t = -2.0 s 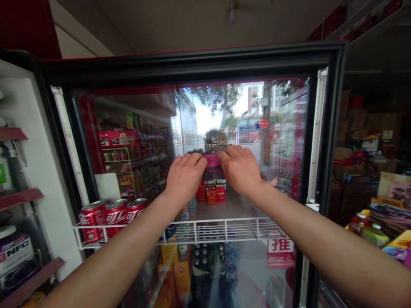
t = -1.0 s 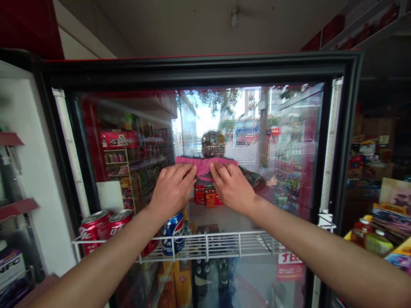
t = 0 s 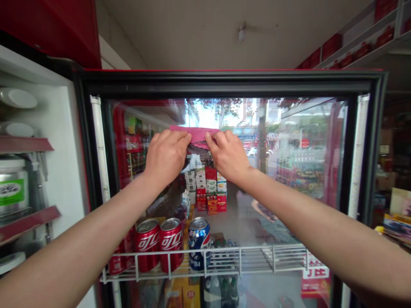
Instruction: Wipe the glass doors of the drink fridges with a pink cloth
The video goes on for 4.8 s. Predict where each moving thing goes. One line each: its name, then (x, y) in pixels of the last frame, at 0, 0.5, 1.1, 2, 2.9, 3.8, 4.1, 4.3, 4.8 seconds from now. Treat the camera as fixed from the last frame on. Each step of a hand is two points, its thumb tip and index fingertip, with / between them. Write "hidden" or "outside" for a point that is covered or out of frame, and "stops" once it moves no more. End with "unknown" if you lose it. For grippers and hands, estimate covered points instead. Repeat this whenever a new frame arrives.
pink cloth: (198, 136) (188, 177) (153, 102) (132, 189) (194, 198) (313, 282) outside outside outside
left hand: (187, 144)/(191, 137) (171, 190)/(183, 181) (142, 111)/(148, 106) (124, 199)/(126, 200) (186, 205)/(187, 207) (287, 256)/(285, 265) outside outside outside
right hand: (214, 149)/(205, 135) (203, 188)/(194, 179) (168, 106)/(166, 108) (144, 192)/(146, 195) (206, 203)/(206, 205) (323, 284)/(323, 287) outside outside outside

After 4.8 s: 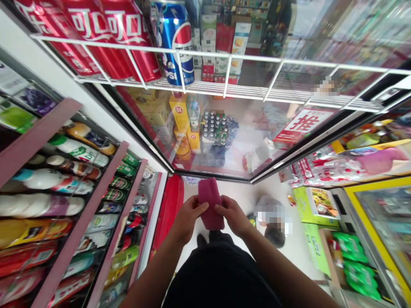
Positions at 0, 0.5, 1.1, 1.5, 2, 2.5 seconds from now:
pink cloth: (211, 204) (206, 225) (224, 217) (232, 223) (237, 204) (296, 183)
left hand: (208, 201)/(205, 199) (201, 215)/(200, 208) (223, 232)/(217, 217) (222, 215)/(220, 211) (232, 215)/(225, 199) (250, 211)/(244, 205)
right hand: (213, 206)/(216, 207) (219, 216)/(217, 227) (223, 226)/(224, 226) (244, 209)/(238, 207) (244, 215)/(240, 190) (305, 182)/(308, 183)

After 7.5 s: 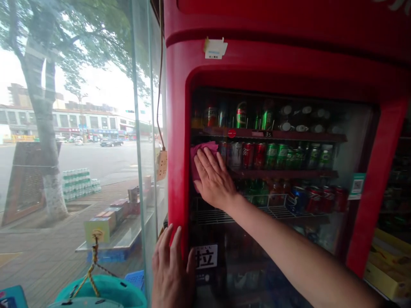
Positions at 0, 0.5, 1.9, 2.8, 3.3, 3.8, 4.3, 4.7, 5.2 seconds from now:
pink cloth: (203, 157) (208, 143) (283, 144) (242, 142) (272, 144) (317, 145) (285, 143) (287, 141) (318, 142)
left hand: (189, 246)/(180, 226) (209, 182)/(212, 156) (271, 170)/(279, 145) (240, 165)/(245, 141) (267, 162)/(280, 138) (309, 162)/(318, 138) (283, 160)/(299, 136) (284, 160)/(301, 135) (314, 160)/(334, 136)
right hand: (195, 180)/(193, 158) (206, 163)/(202, 142) (270, 163)/(285, 137) (239, 163)/(236, 139) (268, 161)/(269, 137) (310, 162)/(318, 138) (277, 163)/(281, 138) (281, 160)/(282, 138) (311, 161)/(314, 138)

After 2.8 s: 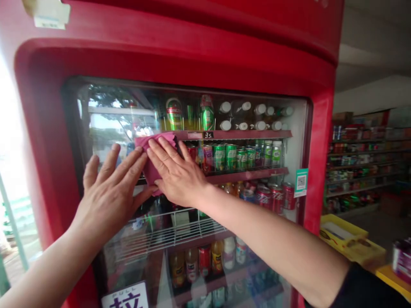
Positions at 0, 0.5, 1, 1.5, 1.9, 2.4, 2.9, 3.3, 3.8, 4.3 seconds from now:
pink cloth: (154, 154) (198, 152) (254, 147) (214, 148) (215, 146) (253, 144) (282, 142) (295, 142) (300, 153) (275, 166)
left hand: (153, 184)/(148, 153) (195, 174)/(198, 144) (248, 167)/(252, 140) (212, 170)/(219, 140) (213, 170)/(221, 140) (252, 164)/(263, 137) (279, 159)/(292, 135) (292, 159)/(300, 137) (300, 172)/(303, 151) (272, 186)/(277, 167)
right hand: (157, 180)/(149, 150) (197, 172)/(194, 143) (251, 166)/(253, 140) (212, 172)/(211, 143) (214, 169)/(211, 143) (251, 165)/(250, 140) (277, 161)/(281, 137) (291, 161)/(293, 139) (295, 173)/(297, 153) (272, 188)/(271, 169)

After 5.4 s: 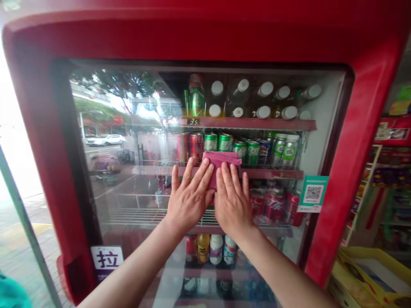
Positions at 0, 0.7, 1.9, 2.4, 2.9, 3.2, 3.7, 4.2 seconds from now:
pink cloth: (220, 166) (198, 170) (88, 178) (137, 183) (190, 184) (217, 184) (263, 185) (276, 207)
left hand: (213, 190)/(213, 166) (191, 194)/(192, 170) (81, 208)/(75, 184) (133, 213)/(126, 191) (185, 212)/(185, 190) (211, 213)/(215, 190) (254, 214)/(263, 190) (263, 234)/(269, 212)
right hand: (219, 192)/(220, 168) (196, 196)/(194, 171) (87, 208)/(83, 187) (140, 215)/(133, 194) (194, 215)/(187, 195) (220, 215)/(215, 194) (264, 216)/(260, 194) (265, 234)/(275, 217)

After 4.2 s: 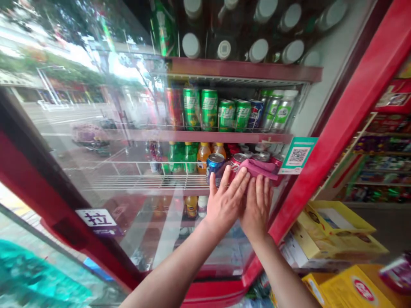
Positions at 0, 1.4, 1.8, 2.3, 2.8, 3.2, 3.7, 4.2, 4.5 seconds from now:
pink cloth: (257, 171) (116, 175) (60, 180) (67, 180) (99, 189) (162, 190) (147, 192) (207, 186) (235, 186)
left hand: (241, 195)/(249, 176) (107, 200)/(99, 180) (58, 205)/(38, 187) (92, 191)/(47, 172) (130, 197)/(87, 183) (181, 202)/(161, 184) (169, 201)/(145, 185) (222, 198)/(208, 181) (252, 203)/(246, 182)
right hand: (244, 195)/(254, 180) (120, 203)/(107, 186) (66, 211)/(56, 193) (134, 222)/(120, 215) (164, 243)/(153, 234) (168, 241)/(166, 220) (199, 242)/(198, 220) (244, 245)/(243, 224) (274, 249)/(271, 229)

